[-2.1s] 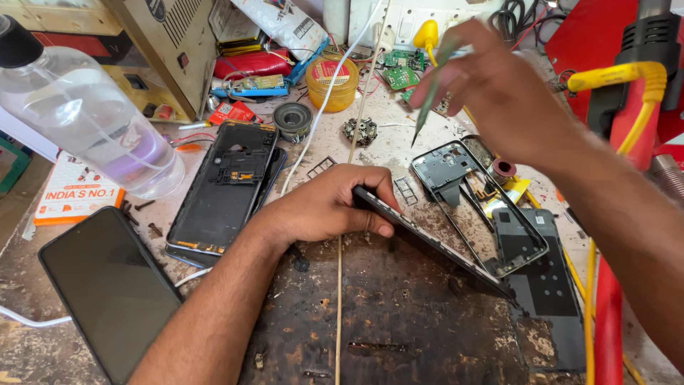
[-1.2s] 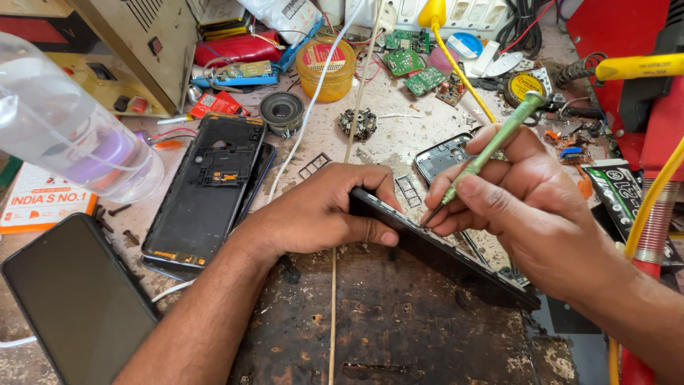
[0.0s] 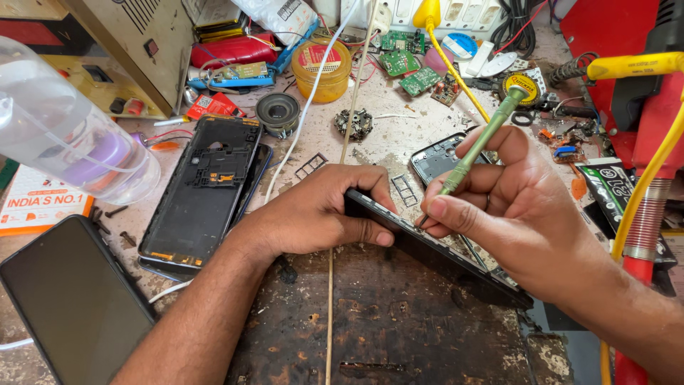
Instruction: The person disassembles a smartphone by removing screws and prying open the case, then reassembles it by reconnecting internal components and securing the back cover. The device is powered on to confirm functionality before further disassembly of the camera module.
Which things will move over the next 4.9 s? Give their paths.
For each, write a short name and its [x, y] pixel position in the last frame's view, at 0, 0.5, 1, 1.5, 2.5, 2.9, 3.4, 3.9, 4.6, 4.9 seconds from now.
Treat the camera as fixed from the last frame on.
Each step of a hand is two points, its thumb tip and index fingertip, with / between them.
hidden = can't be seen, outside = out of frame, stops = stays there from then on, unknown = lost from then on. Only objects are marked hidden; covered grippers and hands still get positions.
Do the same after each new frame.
right hand: [442, 203]/[460, 158] [438, 200]/[463, 151] [436, 202]/[453, 152] [436, 201]/[452, 149] [432, 200]/[450, 150] [433, 201]/[452, 150] [432, 200]/[450, 148] stops

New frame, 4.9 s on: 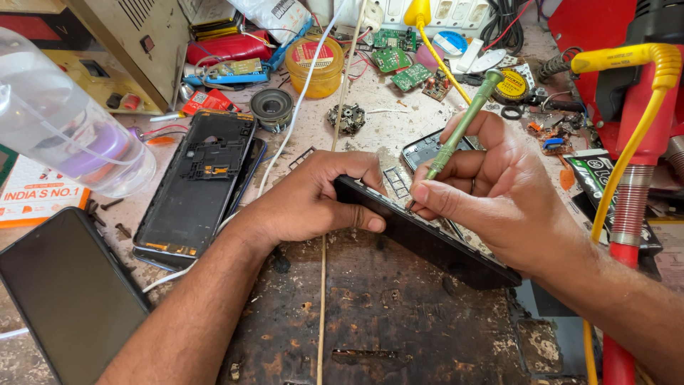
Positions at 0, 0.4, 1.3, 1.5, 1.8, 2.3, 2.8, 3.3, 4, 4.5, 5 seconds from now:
green precision screwdriver: [455, 138] [455, 138] [455, 137] [455, 137] [455, 138] [455, 136] [497, 91] [515, 120] [498, 127] stops
opened smartphone with white battery: [426, 235] [427, 235] [429, 236] [429, 236] [429, 236] [429, 235] [425, 235] [407, 257] [407, 266] [401, 269] [406, 274]
black phone midframe: [425, 155] [425, 155] [425, 155] [425, 155] [425, 155] [425, 155] [425, 155] [425, 155] [467, 197] [469, 210] [474, 215]
left hand: [382, 229]/[373, 208] [381, 228]/[374, 207] [382, 230]/[374, 209] [383, 230]/[374, 207] [383, 228]/[373, 208] [383, 228]/[376, 207] [382, 232]/[371, 211] [366, 252]/[364, 227] [346, 289]/[357, 249] [331, 265]/[369, 188] [336, 278]/[383, 186]
right hand: [425, 186]/[438, 141] [425, 187]/[436, 142] [426, 186]/[437, 143] [424, 187]/[436, 144] [425, 187]/[439, 144] [424, 188]/[433, 141] [466, 123]/[468, 95] [515, 151]/[527, 121] [456, 226]/[508, 168] [487, 207]/[503, 185] [497, 202]/[506, 187]

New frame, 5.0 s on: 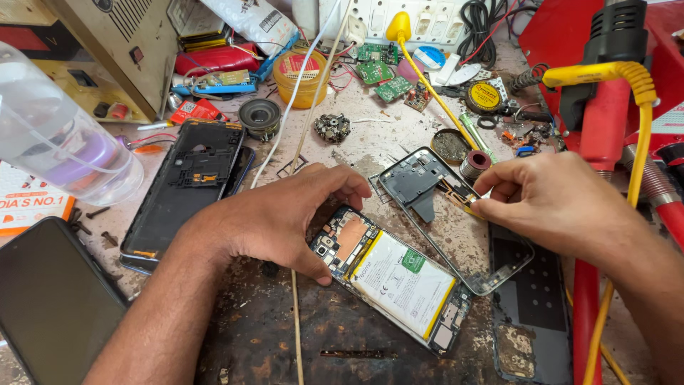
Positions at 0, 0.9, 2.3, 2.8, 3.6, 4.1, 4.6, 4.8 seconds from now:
black phone midframe: [454, 218] [388, 256] [372, 270] stops
left hand: [324, 283]/[368, 192] [327, 223]/[341, 211] [309, 284]/[363, 177] [308, 289]/[359, 213] [319, 294]/[369, 216] stops
right hand: [477, 206]/[485, 192] [406, 308]/[408, 278] [398, 338]/[400, 223] [385, 344]/[383, 241] [378, 356]/[361, 281] [383, 348]/[366, 291] stops

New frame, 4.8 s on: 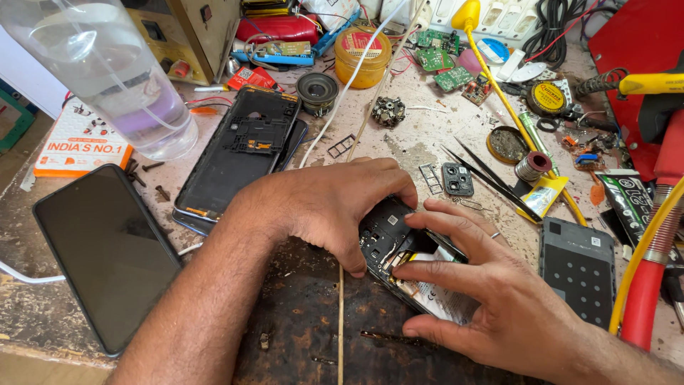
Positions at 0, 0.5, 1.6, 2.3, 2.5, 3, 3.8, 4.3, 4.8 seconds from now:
left hand: [350, 277]/[406, 207] [353, 285]/[406, 207] [387, 277]/[396, 209] [383, 276]/[397, 209] [358, 295]/[407, 203] [383, 274]/[400, 208] stops
right hand: [410, 335]/[398, 280] [410, 329]/[397, 282] [409, 332]/[402, 281] [408, 330]/[396, 279] [409, 331]/[397, 283] [409, 334]/[402, 293] [406, 332]/[394, 290] stops

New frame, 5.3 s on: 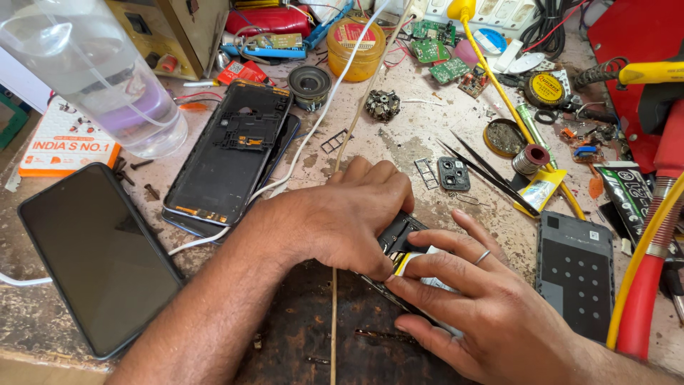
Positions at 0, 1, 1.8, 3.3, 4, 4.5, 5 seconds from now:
opened smartphone with white battery: [409, 266] [422, 274] [436, 245] [446, 163] [450, 166] stops
black phone midframe: [404, 255] [417, 266] [433, 238] [449, 143] [452, 148] [450, 148] [453, 155]
left hand: [381, 279]/[399, 209] [339, 281]/[411, 199] [357, 259]/[420, 199] [399, 156]/[399, 130] [427, 149]/[438, 124] [423, 169]/[438, 132] [417, 160]/[446, 132]
right hand: [403, 329]/[392, 293] [422, 334]/[424, 240] [476, 299]/[459, 194] [506, 176]/[520, 149] [501, 177]/[521, 146] [506, 186]/[534, 172] [509, 183]/[531, 149]

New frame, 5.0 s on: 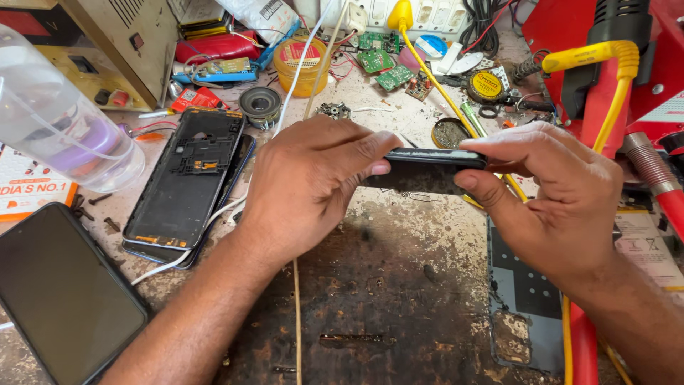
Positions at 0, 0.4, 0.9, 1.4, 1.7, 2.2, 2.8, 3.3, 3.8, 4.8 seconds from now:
opened smartphone with white battery: [404, 171] [405, 171] [420, 203] [405, 162] [414, 159] [398, 142] [403, 151] [401, 156] [392, 164] [394, 177]
black phone midframe: [404, 156] [405, 154] [424, 187] [399, 162] [408, 159] [394, 143] [399, 148] [401, 142] [392, 156] [396, 176]
left hand: [371, 165]/[393, 135] [385, 169]/[391, 142] [404, 199]/[413, 174] [362, 170]/[369, 80] [372, 217]/[356, 80] [362, 206]/[355, 114] [365, 178]/[361, 98] [366, 140]/[361, 125] [392, 168]/[363, 144] [417, 194]/[385, 156]
right hand: [459, 176]/[474, 143] [464, 171]/[473, 147] [438, 207]/[447, 175] [453, 187]/[466, 173] [465, 185]/[466, 181] [460, 182]/[525, 78] [460, 166]/[457, 122] [483, 155]/[466, 132] [469, 174]/[452, 149] [451, 192]/[444, 166]

